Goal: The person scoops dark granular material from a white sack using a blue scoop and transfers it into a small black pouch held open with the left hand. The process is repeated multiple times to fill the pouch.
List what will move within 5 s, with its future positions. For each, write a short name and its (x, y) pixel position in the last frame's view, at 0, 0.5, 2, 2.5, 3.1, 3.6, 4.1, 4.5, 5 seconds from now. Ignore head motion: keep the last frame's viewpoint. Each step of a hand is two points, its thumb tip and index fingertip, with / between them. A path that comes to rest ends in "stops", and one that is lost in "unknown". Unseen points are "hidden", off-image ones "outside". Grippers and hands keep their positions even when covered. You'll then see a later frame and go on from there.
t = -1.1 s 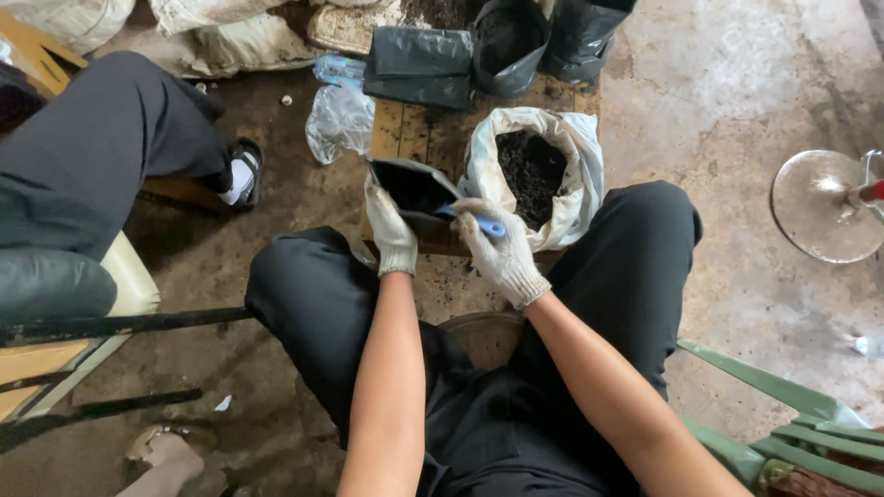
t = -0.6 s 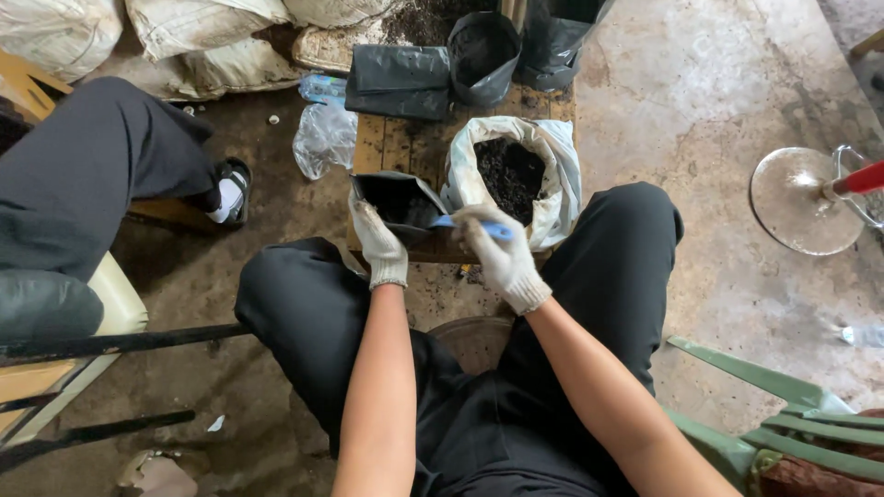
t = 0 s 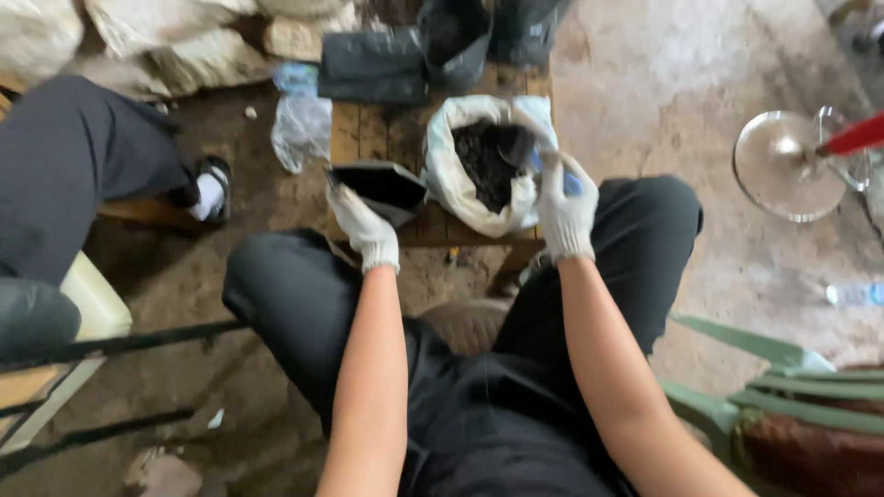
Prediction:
blue plastic scoop: (535, 159) (492, 160) (535, 183) (525, 169) (429, 211) (411, 192) (540, 162) (509, 180) (520, 172)
left hand: (331, 213)/(326, 185) (329, 193)/(324, 183) (346, 235)/(340, 204) (354, 231)/(338, 207) (335, 225)/(331, 205) (354, 211)/(333, 197) stops
right hand: (551, 158)/(543, 157) (487, 190)/(478, 173) (588, 166)/(545, 168) (595, 167)/(548, 166) (449, 218)/(423, 215) (436, 234)/(415, 218) (582, 167)/(551, 163) (545, 169)/(517, 173) (563, 168)/(534, 170)

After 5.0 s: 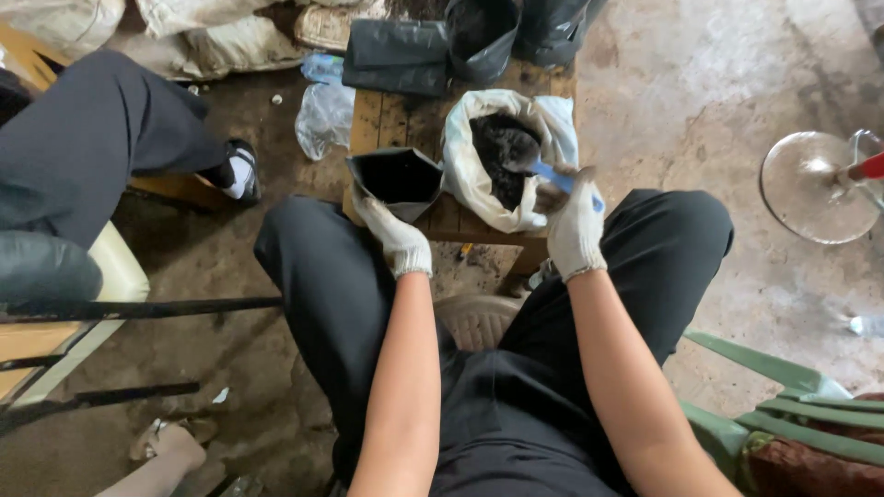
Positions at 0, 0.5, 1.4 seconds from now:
blue plastic scoop: (544, 170) (505, 168) (452, 203)
left hand: (373, 200)/(352, 191) (366, 203)/(350, 186) (352, 192)/(351, 175)
right hand: (588, 167)/(558, 169) (571, 169)/(532, 167) (474, 206)/(455, 217)

